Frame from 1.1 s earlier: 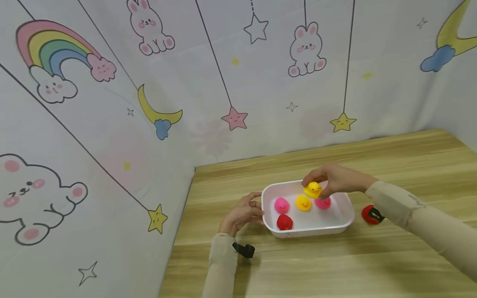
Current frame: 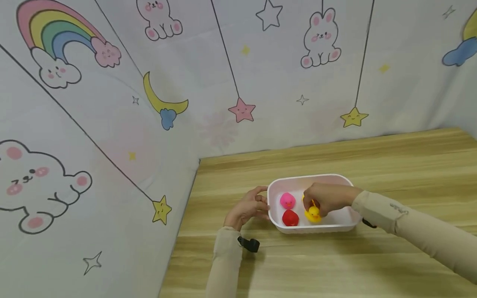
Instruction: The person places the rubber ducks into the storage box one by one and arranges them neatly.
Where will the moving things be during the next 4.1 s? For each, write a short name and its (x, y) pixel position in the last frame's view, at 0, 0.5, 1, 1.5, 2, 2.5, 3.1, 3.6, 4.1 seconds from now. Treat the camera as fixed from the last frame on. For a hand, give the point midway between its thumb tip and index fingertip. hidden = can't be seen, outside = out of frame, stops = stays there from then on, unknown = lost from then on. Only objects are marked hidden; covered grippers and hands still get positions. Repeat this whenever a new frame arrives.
red rubber duck: (382, 214) (382, 214) (382, 214) (382, 214) (382, 214) (382, 214) (385, 212) (384, 202) (377, 193)
right hand: (307, 214) (308, 215) (310, 208) (330, 197) (369, 193) (373, 209) (371, 209) (375, 199) (367, 191)

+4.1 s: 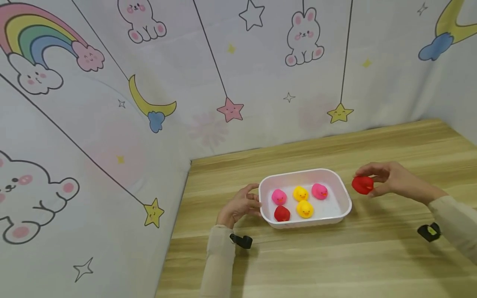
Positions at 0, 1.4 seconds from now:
red rubber duck: (362, 185) (325, 200)
right hand: (354, 184) (316, 204)

